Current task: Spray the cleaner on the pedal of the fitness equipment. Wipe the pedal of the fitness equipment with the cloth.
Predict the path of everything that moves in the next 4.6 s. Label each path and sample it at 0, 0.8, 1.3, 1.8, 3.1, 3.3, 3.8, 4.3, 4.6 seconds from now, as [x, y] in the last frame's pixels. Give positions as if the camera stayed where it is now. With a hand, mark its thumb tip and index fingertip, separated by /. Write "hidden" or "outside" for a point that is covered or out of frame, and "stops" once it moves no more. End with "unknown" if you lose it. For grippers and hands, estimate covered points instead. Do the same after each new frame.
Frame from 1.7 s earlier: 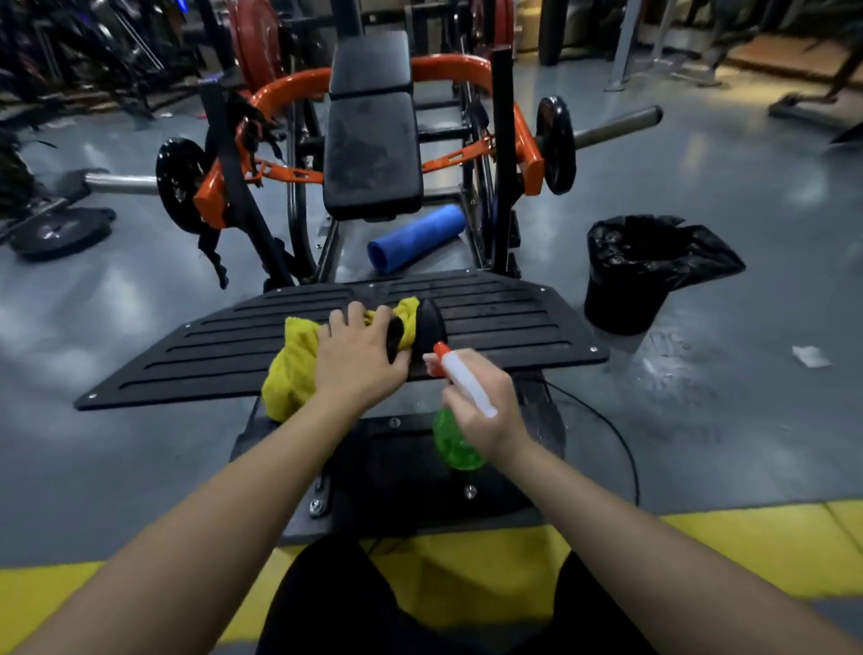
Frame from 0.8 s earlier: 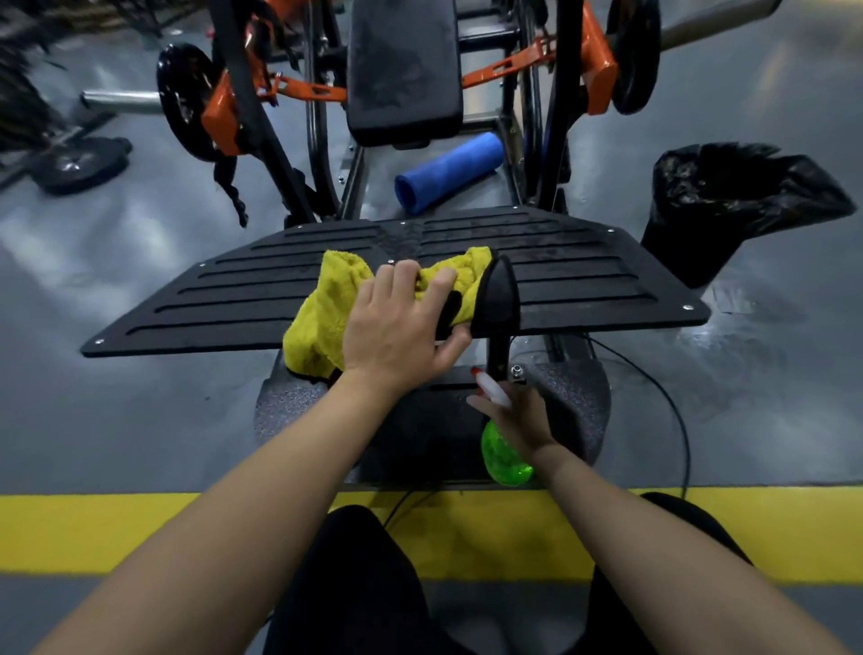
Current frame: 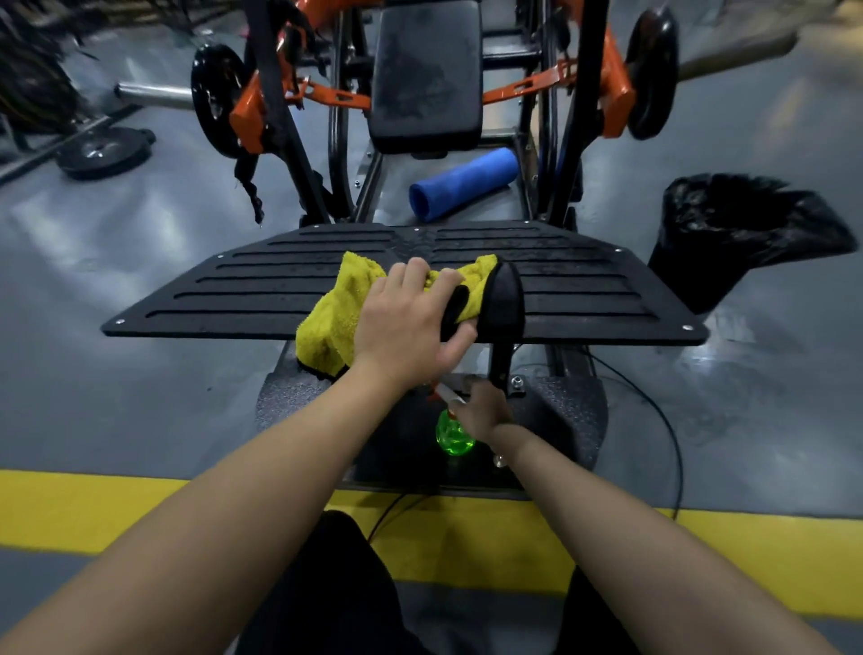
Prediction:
yellow and black cloth: [384, 308] [545, 246] [558, 326] [558, 318] [575, 311] [619, 329] [593, 321] [594, 303] [596, 306]
left hand: [465, 321]/[444, 283] [568, 113]/[578, 195] [452, 92]/[462, 111] [529, 263]/[506, 260] [512, 286]/[504, 272] [518, 286]/[517, 273] stops
right hand: [446, 395]/[457, 390] [480, 247]/[581, 132] [534, 286]/[567, 264] [544, 254]/[572, 249] [582, 277]/[584, 288] [636, 285]/[634, 294] [568, 254]/[581, 242] [565, 313]/[590, 265] [560, 263]/[590, 258]

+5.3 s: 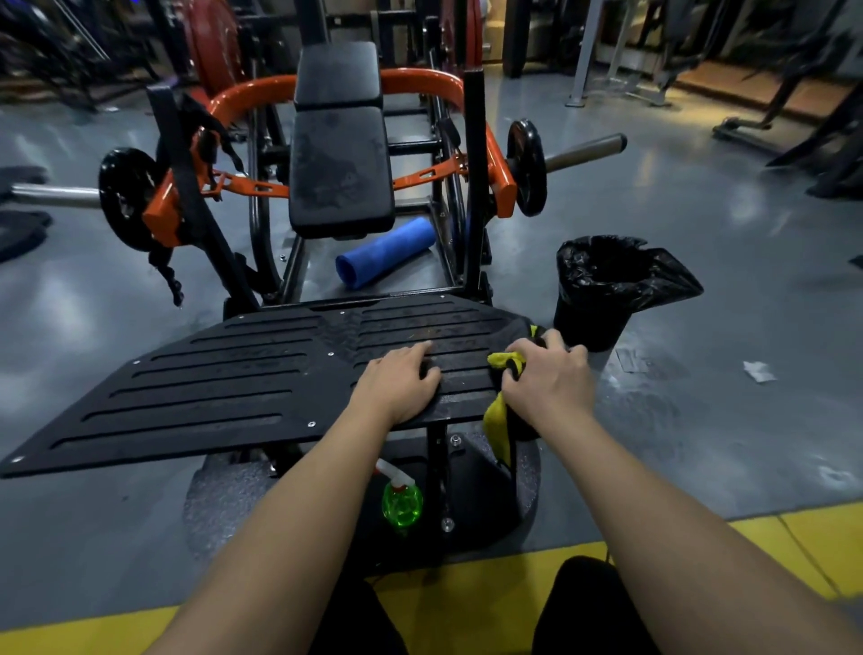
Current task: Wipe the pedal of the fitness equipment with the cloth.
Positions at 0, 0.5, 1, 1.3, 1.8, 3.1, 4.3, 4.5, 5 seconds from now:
yellow and black cloth: [508, 389] [513, 372] [514, 394] [525, 395] [512, 364] [495, 339] [482, 327] [479, 325] [504, 365]
left hand: [437, 365]/[429, 343] [438, 365]/[428, 347] [438, 366]/[426, 349] [438, 365]/[426, 347] [437, 364]/[425, 344] [445, 359]/[412, 339] stops
right hand: [507, 367]/[512, 353] [483, 337]/[506, 319] [499, 367]/[516, 350] [499, 353]/[521, 346] [487, 336]/[505, 331] [471, 319]/[481, 309] [457, 300]/[468, 292] [456, 301]/[462, 291] [486, 347]/[497, 350]

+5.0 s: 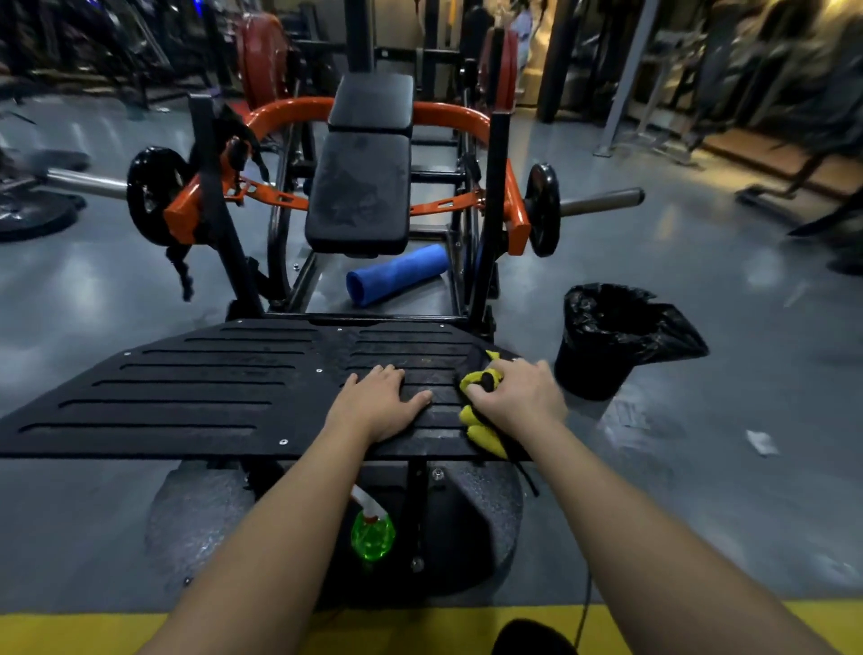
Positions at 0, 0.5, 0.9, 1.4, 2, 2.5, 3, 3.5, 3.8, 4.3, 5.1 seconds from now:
yellow and black cloth: [491, 405] [471, 433] [453, 392] [448, 372] [450, 418] [449, 398] [439, 343] [448, 394] [449, 441] [440, 440] [393, 419]
left hand: [431, 391]/[401, 368] [409, 383]/[401, 370] [401, 380]/[405, 365] [401, 378]/[402, 361] [398, 381]/[384, 349] [399, 381]/[389, 361] [399, 381]/[391, 359] [396, 381]/[386, 364] [391, 384]/[385, 368] [393, 381]/[389, 368] [338, 383]/[329, 367]
right hand: [474, 384]/[486, 388] [434, 394]/[458, 392] [426, 343]/[442, 343] [417, 339]/[430, 328] [401, 419]/[427, 371] [417, 360]/[430, 347] [420, 321]/[429, 314] [420, 380]/[434, 369] [415, 414]/[435, 402] [406, 398]/[433, 391] [370, 374]/[386, 361]

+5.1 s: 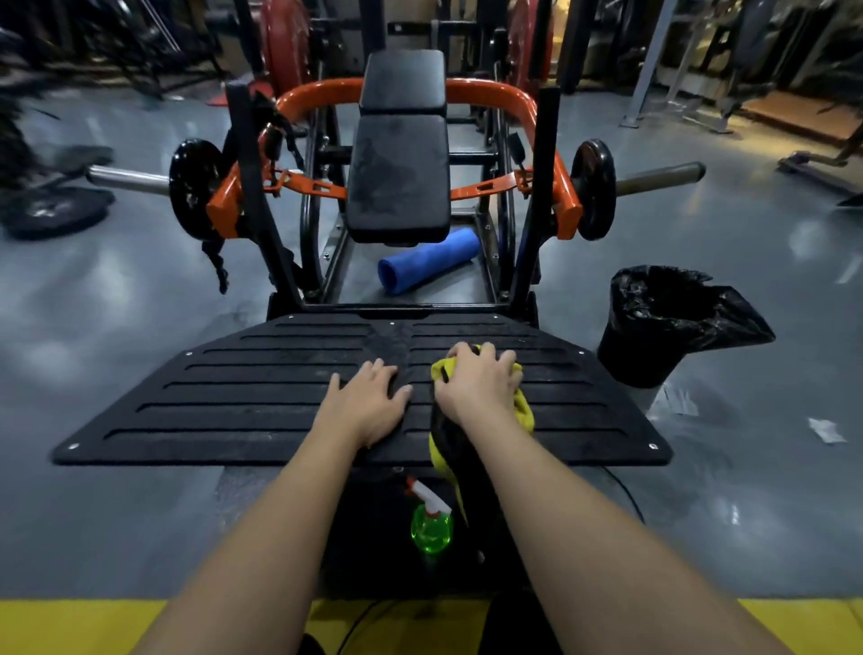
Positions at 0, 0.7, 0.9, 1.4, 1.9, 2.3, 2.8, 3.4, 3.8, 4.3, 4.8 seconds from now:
yellow and black cloth: [465, 419] [470, 338] [478, 346] [511, 417] [504, 388] [481, 339] [469, 338] [492, 419] [440, 408] [433, 366] [431, 344]
left hand: [408, 383]/[393, 365] [410, 383]/[397, 361] [411, 382]/[397, 362] [408, 384]/[393, 364] [408, 382]/[394, 363] [409, 380]/[396, 358] [410, 382]/[399, 358] [402, 382]/[392, 363] [373, 375]/[363, 359] [366, 382]/[351, 362] [367, 379]/[352, 360]
right hand: [440, 373]/[454, 358] [462, 313]/[468, 308] [469, 326]/[471, 329] [493, 382]/[504, 384] [481, 349]/[495, 353] [461, 313]/[473, 313] [448, 323]/[452, 319] [463, 428]/[460, 415] [417, 424]/[412, 401] [421, 341]/[420, 319] [416, 316]/[422, 314]

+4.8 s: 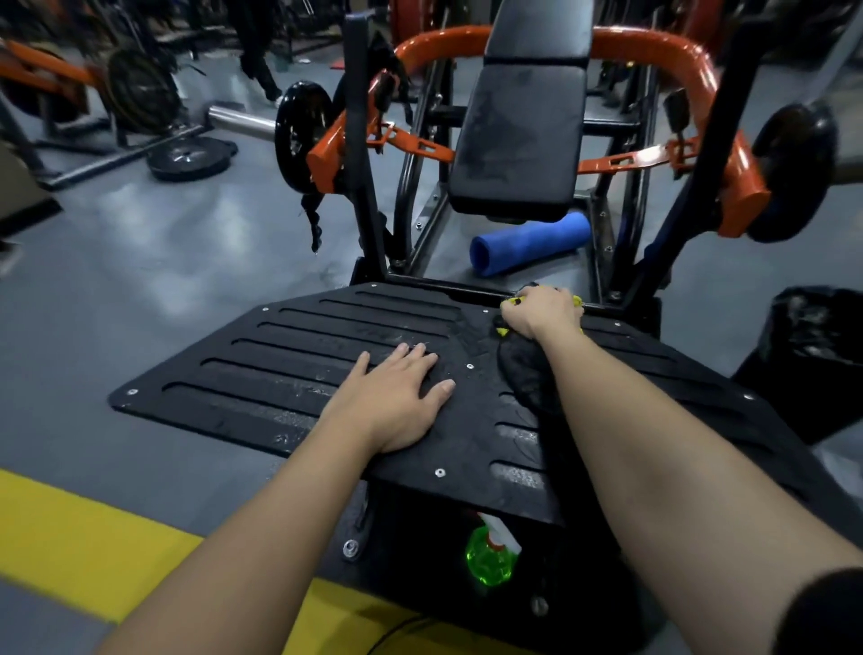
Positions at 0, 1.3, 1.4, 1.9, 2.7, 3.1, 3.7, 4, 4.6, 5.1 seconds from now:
yellow and black cloth: [529, 344] [531, 358] [527, 340] [532, 323] [489, 451] [476, 343] [485, 348] [507, 414] [419, 458] [453, 346]
left hand: [451, 378]/[436, 349] [445, 377]/[436, 350] [446, 377]/[437, 352] [448, 375]/[437, 349] [420, 353]/[434, 338] [442, 361]/[432, 346] [438, 356]/[426, 337] [436, 349]/[428, 336] [339, 383]/[350, 362] [343, 375]/[351, 353]
right hand: [518, 308]/[522, 307] [506, 337]/[518, 321] [506, 321]/[513, 310] [493, 322]/[520, 317] [410, 462]/[438, 417] [445, 330]/[447, 305] [447, 330]/[458, 322] [468, 401]/[467, 379] [368, 431]/[368, 392] [426, 314]/[436, 297]

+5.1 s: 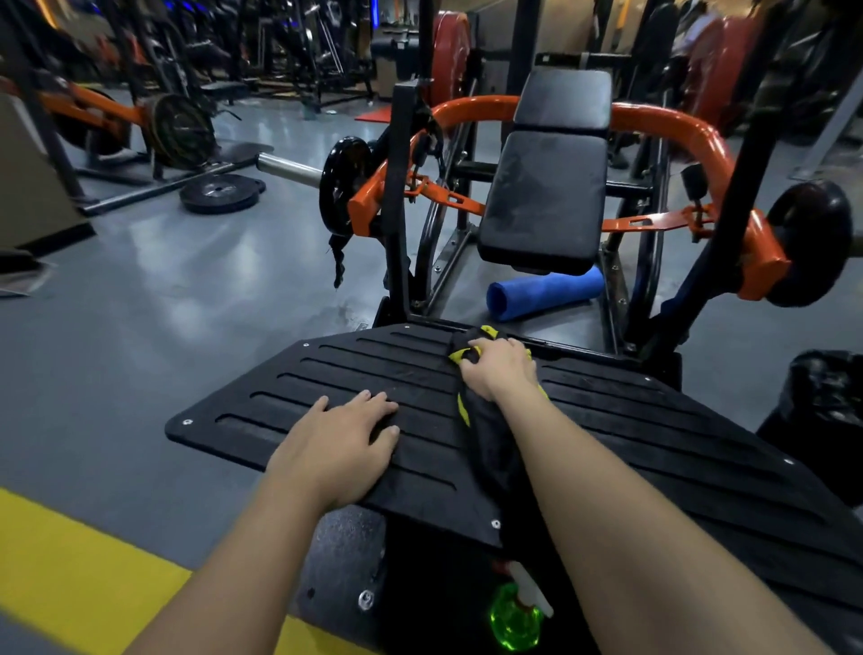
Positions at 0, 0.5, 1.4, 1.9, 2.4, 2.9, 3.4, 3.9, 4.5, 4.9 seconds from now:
yellow and black cloth: [488, 392] [497, 395] [536, 467] [527, 390] [540, 410] [506, 478] [455, 402] [461, 502] [431, 487] [441, 385]
left hand: [395, 418]/[399, 395] [388, 417]/[396, 413] [385, 422]/[393, 406] [385, 415]/[393, 395] [381, 419]/[395, 401] [379, 424]/[391, 409] [360, 408]/[385, 385] [355, 426]/[388, 401] [363, 420]/[363, 398] [357, 405]/[367, 385]
right hand: [464, 359]/[472, 342] [478, 368]/[494, 358] [501, 409]/[518, 397] [512, 349]/[525, 350] [516, 377]/[531, 369] [444, 460]/[457, 446] [424, 369]/[440, 360] [403, 484]/[485, 423] [410, 420]/[447, 400] [448, 340]/[471, 342]

